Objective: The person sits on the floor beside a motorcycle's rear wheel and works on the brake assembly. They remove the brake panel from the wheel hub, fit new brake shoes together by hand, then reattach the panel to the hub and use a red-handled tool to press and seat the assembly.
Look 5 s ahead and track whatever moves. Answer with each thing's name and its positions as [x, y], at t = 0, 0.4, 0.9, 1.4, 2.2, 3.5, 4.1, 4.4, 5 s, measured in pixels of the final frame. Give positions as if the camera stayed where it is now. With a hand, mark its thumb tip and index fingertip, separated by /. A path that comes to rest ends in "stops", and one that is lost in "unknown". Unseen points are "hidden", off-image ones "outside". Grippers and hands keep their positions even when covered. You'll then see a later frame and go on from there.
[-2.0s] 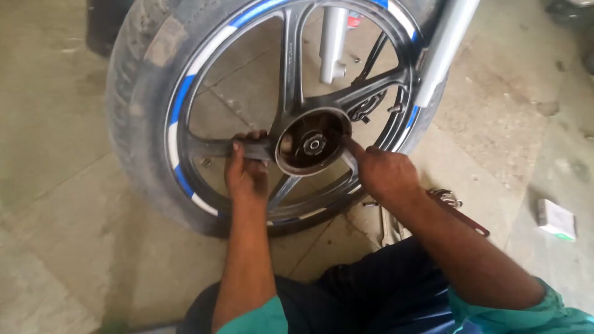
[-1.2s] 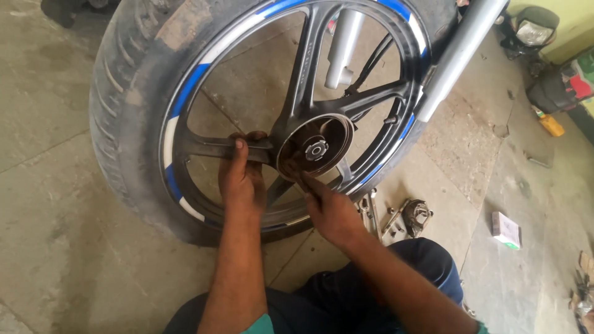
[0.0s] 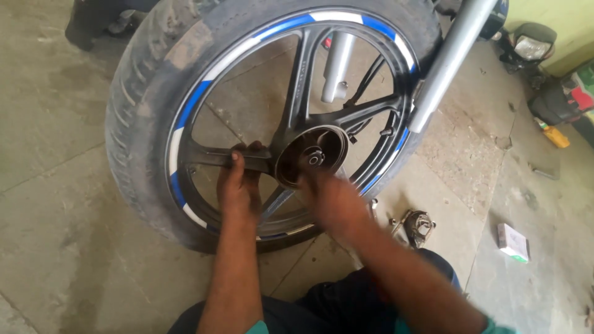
red-handled flat blade tool: [351, 249] [347, 270] [342, 276] [339, 261] [347, 272] [335, 274] [360, 245] [328, 272] [379, 240]
left hand: [234, 153]/[242, 144] [234, 152]/[244, 142] [231, 155]/[241, 144] [227, 155]/[239, 144] [225, 157]/[237, 144] [228, 159]/[235, 145] [223, 160]/[233, 145] stops
right hand: [301, 180]/[300, 158] [301, 206]/[298, 180] [298, 202]/[301, 182] [300, 189]/[300, 174] [308, 208]/[305, 185] [309, 195]/[308, 182] [320, 154]/[317, 153] [295, 207]/[294, 183] [333, 144]/[327, 141]

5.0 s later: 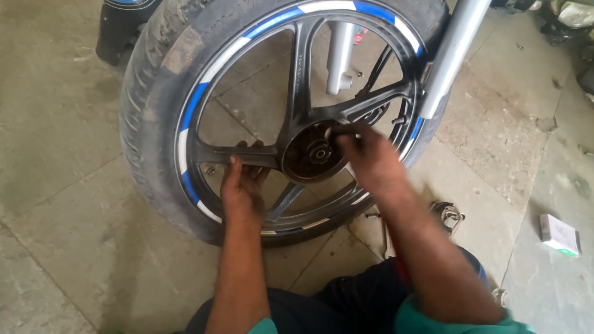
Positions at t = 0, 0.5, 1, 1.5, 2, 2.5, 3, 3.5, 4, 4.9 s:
red-handled flat blade tool: [390, 237] [399, 235] [389, 252] [379, 265] [368, 192] [422, 175] [396, 192] [376, 206] [329, 195] [325, 201]
right hand: [341, 139]/[336, 136] [354, 150]/[354, 145] [344, 173]/[355, 161] [345, 187]/[348, 175] [360, 189]/[360, 179] [368, 186]/[350, 178] [343, 199]/[331, 189] [329, 200]/[317, 189] [321, 203]/[315, 195] [315, 207]/[309, 195]

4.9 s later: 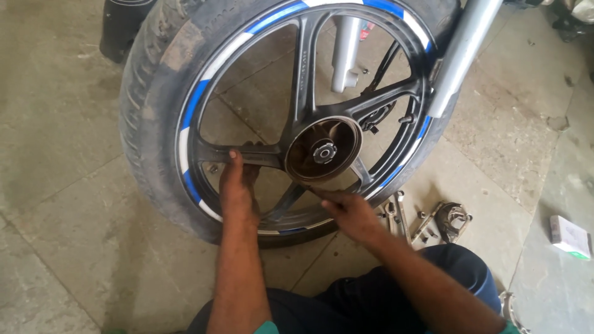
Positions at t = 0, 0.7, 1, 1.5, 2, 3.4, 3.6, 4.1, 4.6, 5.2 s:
red-handled flat blade tool: [329, 196] [327, 195] [334, 183] [395, 205] [328, 195] [397, 202] [401, 193] [446, 188] [426, 222] [381, 252]
right hand: [320, 203]/[314, 190] [310, 198]/[307, 190] [319, 187]/[312, 175] [345, 198]/[339, 188] [321, 201]/[316, 189] [327, 169]/[329, 145] [330, 167]/[332, 141] [388, 151]/[382, 129] [387, 175]/[362, 131] [355, 194]/[358, 167]

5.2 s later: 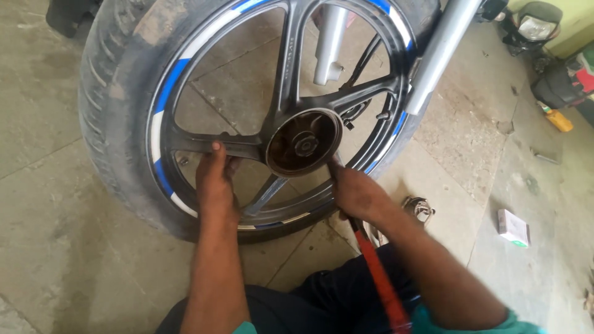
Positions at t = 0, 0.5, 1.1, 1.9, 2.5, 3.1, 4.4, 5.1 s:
motorcycle wheel with blue and white rim tape: [277, 113] [276, 113] [286, 112] [280, 114] [285, 113] [276, 113] [252, 124] [264, 126]
red-handled flat blade tool: [364, 243] [385, 237] [367, 234] [305, 234] [297, 244] [354, 263] [327, 245] [327, 245]
round brake panel with cable: [354, 109] [354, 109] [354, 109] [354, 109] [354, 109] [354, 109] hidden [403, 136]
left hand: [216, 143]/[227, 139] [216, 140]/[228, 139] [220, 146]/[229, 143] [242, 145]/[235, 146] [244, 144]/[238, 146] [258, 150]/[238, 144] [290, 228]/[273, 220] [304, 235]/[293, 219]
right hand: [338, 187]/[340, 161] [343, 173]/[339, 165] [325, 193]/[311, 191] [302, 249]/[286, 236] [303, 267]/[284, 247] [341, 256]/[339, 252] [362, 132]/[352, 128] [404, 144]/[405, 140]

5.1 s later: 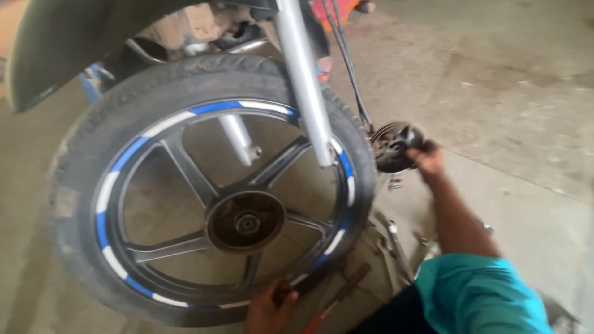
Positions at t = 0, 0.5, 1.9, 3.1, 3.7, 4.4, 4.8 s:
motorcycle wheel with blue and white rim tape: [226, 204] [198, 197] [211, 195] [238, 196] [231, 200] [220, 204] [215, 214]
round brake panel with cable: [395, 147] [359, 196] [360, 195] [324, 176] [328, 130] stops
dark worn brake shoe: [445, 227] [445, 227] [445, 227] [445, 227] [445, 227] [460, 204] [423, 207]
left hand: [295, 293]/[288, 275] [298, 270]/[296, 246] [316, 231]/[313, 214] [291, 216]/[287, 215] [284, 226]/[282, 218] [273, 271]/[266, 264] [289, 282]/[280, 275]
right hand: [409, 151]/[413, 143] [377, 212]/[379, 201] [374, 211]/[360, 199] [388, 207]/[389, 198] [528, 280]/[535, 276] [454, 225]/[458, 221] [418, 229]/[429, 220]

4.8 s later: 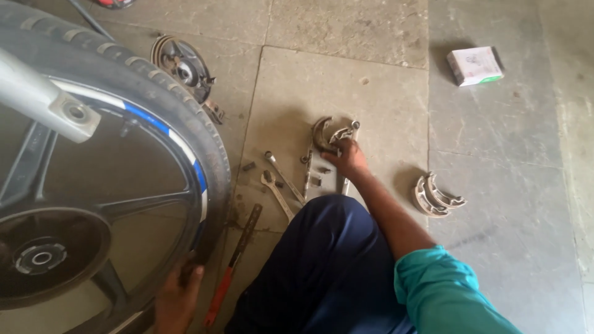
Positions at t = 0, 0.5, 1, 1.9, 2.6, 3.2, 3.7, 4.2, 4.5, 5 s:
motorcycle wheel with blue and white rim tape: [51, 232] [38, 250] [44, 250] [107, 228] outside stops
new silver brake shoe: [424, 199] [424, 199] [424, 199] [430, 183] [231, 211] [107, 305] [135, 275] [144, 265] [126, 282] [148, 269]
new silver brake shoe: [441, 194] [441, 194] [441, 194] [440, 179] [254, 204] [218, 218] [204, 244] [221, 248] [229, 249] [209, 273]
left hand: [199, 265]/[191, 258] [210, 272]/[201, 259] [217, 269]/[207, 257] [225, 260]/[216, 242] [233, 283]/[201, 230] [153, 298]/[141, 245] [132, 257]/[180, 244] [142, 248]/[169, 238] [135, 254]/[155, 238] [157, 245]/[169, 229]
right hand: [325, 155]/[334, 142] [320, 198]/[314, 177] [315, 192]/[329, 182] [422, 189]/[446, 187] [238, 227]/[249, 186] [238, 209]/[239, 214] [211, 221]/[209, 228] [228, 247]/[238, 233] [222, 246]/[231, 229] [186, 244]/[173, 231]

